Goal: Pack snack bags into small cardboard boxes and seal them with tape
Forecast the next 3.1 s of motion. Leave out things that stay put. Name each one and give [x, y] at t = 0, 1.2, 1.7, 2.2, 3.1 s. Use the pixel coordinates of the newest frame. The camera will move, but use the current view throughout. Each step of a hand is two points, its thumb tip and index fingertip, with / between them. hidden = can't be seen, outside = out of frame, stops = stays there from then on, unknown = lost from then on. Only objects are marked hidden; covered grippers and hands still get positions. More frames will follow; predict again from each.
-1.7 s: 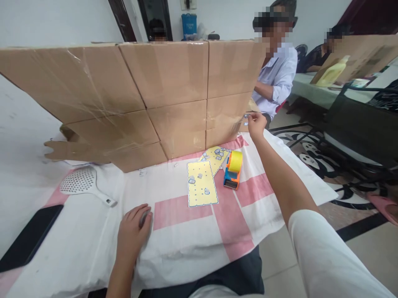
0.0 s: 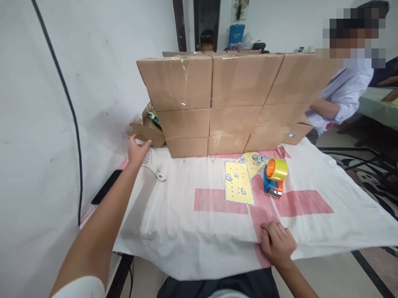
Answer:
small cardboard box: [148, 132] hidden hidden hidden [133, 187]
right hand: [263, 230]/[259, 228] [292, 125]/[295, 127] [296, 117]/[299, 124] [264, 155]/[267, 156] [184, 175]/[175, 153]

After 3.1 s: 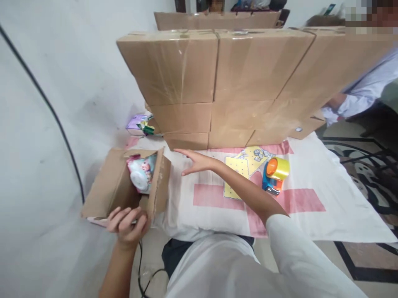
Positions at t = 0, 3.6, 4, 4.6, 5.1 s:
small cardboard box: [131, 189] [200, 181] [186, 183] stops
left hand: [143, 213]/[145, 218] [148, 173]/[150, 163] unknown
right hand: [182, 176]/[173, 151] [222, 187]/[231, 166] [205, 197]/[219, 167] [221, 190]/[209, 184] [213, 179]/[207, 172]

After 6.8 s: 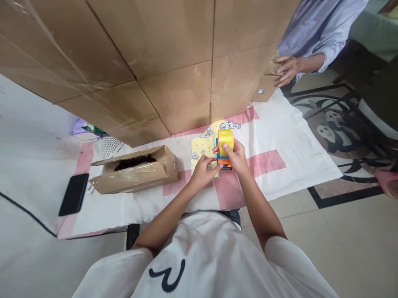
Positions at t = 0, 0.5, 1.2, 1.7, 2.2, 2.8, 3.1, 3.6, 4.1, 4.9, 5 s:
orange and blue tape dispenser with yellow roll: [225, 149] [228, 143] [226, 149] [232, 148] [234, 148] [235, 149] [234, 152] [231, 152] stops
left hand: [222, 165]/[219, 159] [229, 154]/[227, 159] [233, 163]/[231, 163] [235, 165]/[230, 162] [235, 169]/[230, 167] [232, 179]/[229, 177] [230, 181]/[229, 180] [225, 180]/[224, 177] stops
right hand: [224, 142]/[221, 142] [231, 138]/[226, 138] [220, 144]/[221, 142] [228, 142]/[227, 140] [231, 140]/[232, 138] [235, 136]/[232, 137] [238, 135]/[232, 138] [234, 136]/[228, 141] [218, 153]/[223, 153] [226, 141]/[224, 144] [227, 141]/[224, 143]

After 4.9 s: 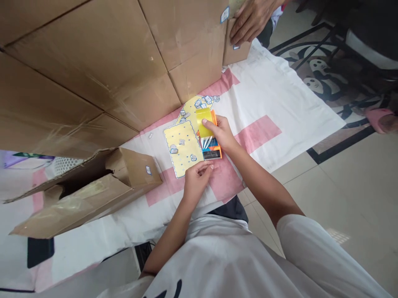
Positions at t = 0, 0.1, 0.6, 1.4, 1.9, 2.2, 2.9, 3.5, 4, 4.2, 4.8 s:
orange and blue tape dispenser with yellow roll: [208, 133] [208, 133] [210, 132] [207, 135] [214, 130] [215, 129] [216, 131] [215, 137] [216, 133] [216, 133] [212, 141]
left hand: [213, 166]/[214, 164] [213, 166]/[214, 164] [217, 169]/[216, 166] [210, 173]/[210, 168] [212, 165]/[214, 170] [212, 167]/[214, 175] [217, 167]/[219, 172] [217, 167]/[220, 171] [216, 170]/[219, 179] [213, 171]/[217, 181] [214, 166]/[217, 171]
right hand: [200, 119]/[201, 124] [201, 118]/[201, 123] [201, 118]/[202, 123] [202, 123]/[199, 121] [209, 112]/[209, 115] [218, 105]/[209, 116] [228, 100]/[221, 113] [220, 103]/[212, 117] [226, 99]/[217, 114] [224, 99]/[215, 115] [206, 111]/[206, 124]

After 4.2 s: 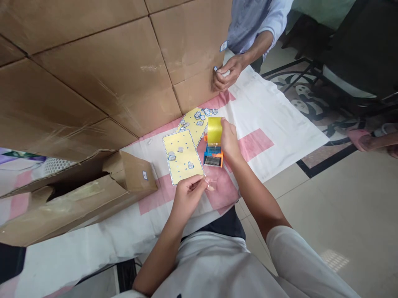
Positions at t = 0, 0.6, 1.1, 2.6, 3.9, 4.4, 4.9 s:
small cardboard box: [80, 196] [80, 196] [80, 196] [80, 196] [80, 196] [95, 197] [104, 187]
orange and blue tape dispenser with yellow roll: [214, 142] [210, 149] [204, 156] [193, 151] [217, 125] stops
strip of clear tape: hidden hidden hidden hidden [174, 244] outside [14, 199]
left hand: [210, 178]/[213, 188] [211, 174]/[214, 179] [207, 171]/[211, 177] [204, 167]/[208, 168] [176, 246]/[186, 230] [101, 220]/[41, 205] [109, 205]/[71, 187]
right hand: [222, 112]/[213, 126] [205, 121]/[204, 133] [195, 133]/[191, 148] [205, 136]/[182, 152] [169, 258]/[177, 273] outside/[60, 242] outside/[41, 196]

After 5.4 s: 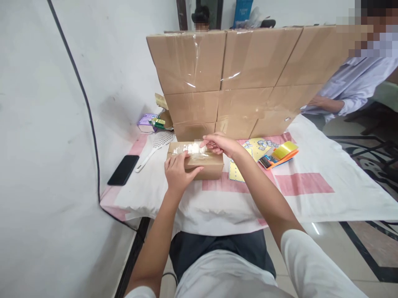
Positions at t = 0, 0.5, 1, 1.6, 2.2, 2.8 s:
left hand: [202, 166]/[190, 152] [200, 167]/[196, 158] [200, 168]/[195, 158] [200, 166]/[188, 148] [199, 167]/[195, 154] [199, 167]/[195, 156]
right hand: [199, 137]/[202, 147] [199, 147]/[202, 152] [200, 140]/[200, 144] [199, 145]/[202, 149] [202, 148]/[201, 151] [197, 141]/[204, 139]

